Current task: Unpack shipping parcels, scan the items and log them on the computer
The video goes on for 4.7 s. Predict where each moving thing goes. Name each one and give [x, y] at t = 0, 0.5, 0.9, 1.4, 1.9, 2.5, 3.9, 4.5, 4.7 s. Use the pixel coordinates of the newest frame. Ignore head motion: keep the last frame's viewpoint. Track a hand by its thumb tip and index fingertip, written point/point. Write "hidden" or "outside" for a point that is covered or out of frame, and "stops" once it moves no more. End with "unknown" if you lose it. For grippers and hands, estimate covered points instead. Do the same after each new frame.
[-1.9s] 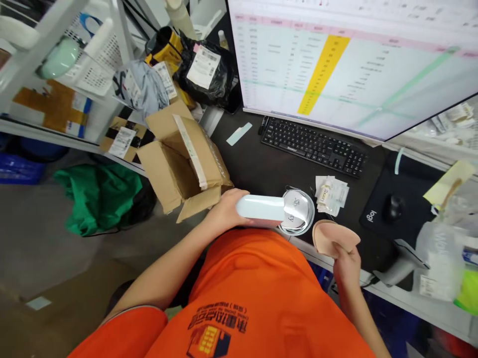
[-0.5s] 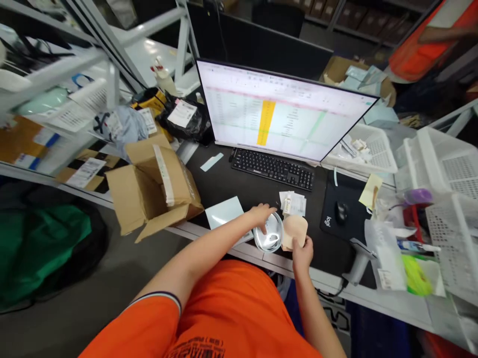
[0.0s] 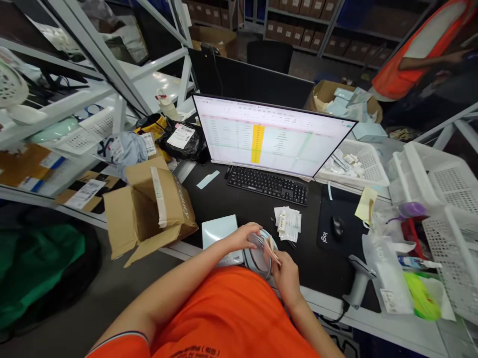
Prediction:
oval light blue case with clear lid: [258, 254] [258, 252] [265, 247] [261, 244] stops
beige silicone pads: [272, 253] [257, 254] [261, 245] stops
left hand: [256, 250]/[259, 238] [254, 254]/[257, 241] [259, 241]/[261, 230] [248, 228]/[250, 220] [239, 227]/[240, 223] stops
right hand: [275, 258]/[268, 253] [256, 257]/[259, 258] [302, 238]/[299, 232] [294, 205]/[290, 196] [292, 206]/[288, 197] [287, 203]/[281, 193] [281, 190]/[281, 183] [296, 202]/[293, 194] [294, 203]/[290, 197]

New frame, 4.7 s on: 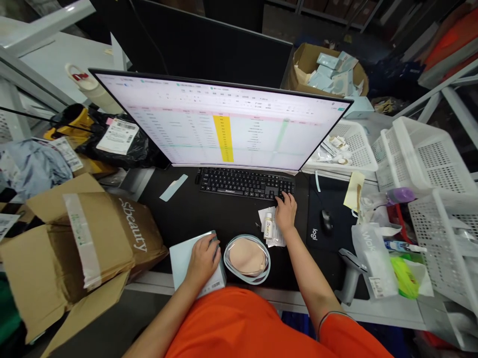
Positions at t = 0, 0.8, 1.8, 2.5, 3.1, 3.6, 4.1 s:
light blue product box: [194, 264] [194, 264] [194, 264] [194, 264] [201, 268] [201, 273] [198, 273]
left hand: [217, 247]/[220, 243] [217, 247]/[220, 243] [217, 248]/[220, 243] [230, 231]/[233, 227] [207, 241]/[201, 234] [202, 247]/[193, 247] [189, 267]/[173, 254]
right hand: [281, 205]/[275, 197] [297, 204]/[300, 196] [321, 221]/[326, 213] [281, 199]/[280, 194] [321, 222]/[327, 214] [319, 223]/[324, 215] [316, 225]/[321, 216]

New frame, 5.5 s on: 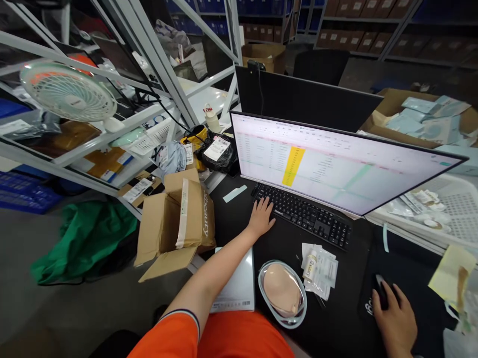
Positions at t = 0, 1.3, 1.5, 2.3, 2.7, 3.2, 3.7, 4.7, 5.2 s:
right hand: [375, 292]/[384, 280] [381, 291]/[390, 282] stops

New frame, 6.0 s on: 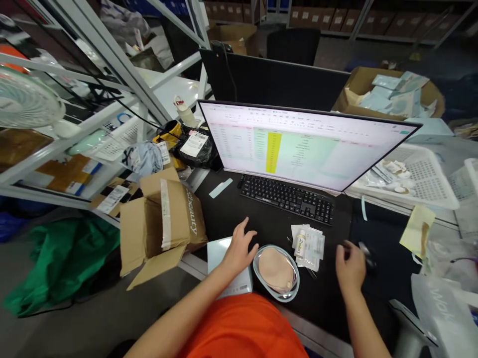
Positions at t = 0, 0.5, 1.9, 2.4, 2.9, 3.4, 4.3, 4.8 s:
white sachets: [313, 247] [313, 247] [304, 243] stops
small bottle with white cap: [300, 243] [312, 243] [314, 248] [320, 246] [344, 254] stops
left hand: [254, 244]/[257, 235] [243, 263]/[246, 254] [259, 267]/[263, 259] [258, 267]/[262, 260] [258, 265]/[262, 259] [261, 261]/[265, 255] [260, 262]/[265, 256] [294, 236]/[298, 224]
right hand: [337, 246]/[342, 242] [309, 246]/[313, 240] [309, 249]/[310, 246] [312, 246]/[316, 245] [360, 250]/[375, 243] [361, 252]/[365, 245] [364, 254]/[369, 247] [365, 253]/[371, 247]

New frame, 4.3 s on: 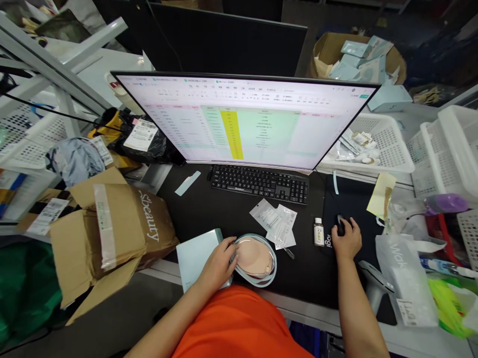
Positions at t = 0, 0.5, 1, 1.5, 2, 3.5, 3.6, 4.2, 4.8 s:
white sachets: [282, 226] [282, 226] [282, 226] [282, 226] [282, 226] [286, 220] [292, 222] [357, 145] [357, 145]
small printed translucent packet: [263, 213] [263, 213] [263, 213] [263, 213] [263, 213] [266, 213] [266, 213] [258, 204] [243, 262]
left hand: [236, 256]/[240, 248] [269, 222]/[272, 210] [286, 201]/[283, 183] [280, 196]/[276, 181] [279, 196]/[276, 179] [257, 212]/[251, 207] [256, 213]/[250, 207] [247, 209]/[246, 214] [235, 247]/[239, 247]
right hand: [337, 227]/[341, 220] [337, 226]/[343, 219] [337, 226]/[344, 219] [323, 217]/[330, 208] [281, 201]/[282, 192] [290, 228]/[300, 218] [302, 230]/[308, 222] [349, 171]/[354, 167] [317, 227]/[322, 226]

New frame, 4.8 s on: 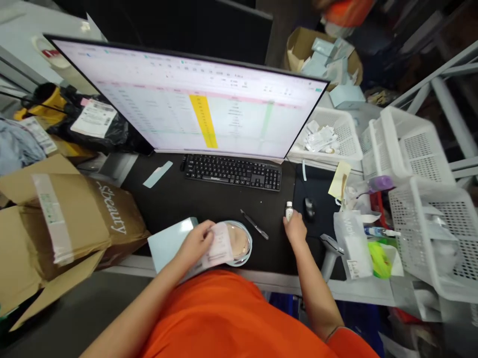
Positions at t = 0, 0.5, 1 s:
oval light blue case with clear lid: [236, 244] [235, 243] [246, 257]
small printed translucent packet: [217, 245] [224, 244] [238, 262]
left hand: [210, 233]/[214, 233] [222, 245]/[220, 227] [237, 275]/[236, 238]
right hand: [287, 210]/[291, 210] [287, 174]/[289, 172] [242, 267]/[252, 240]

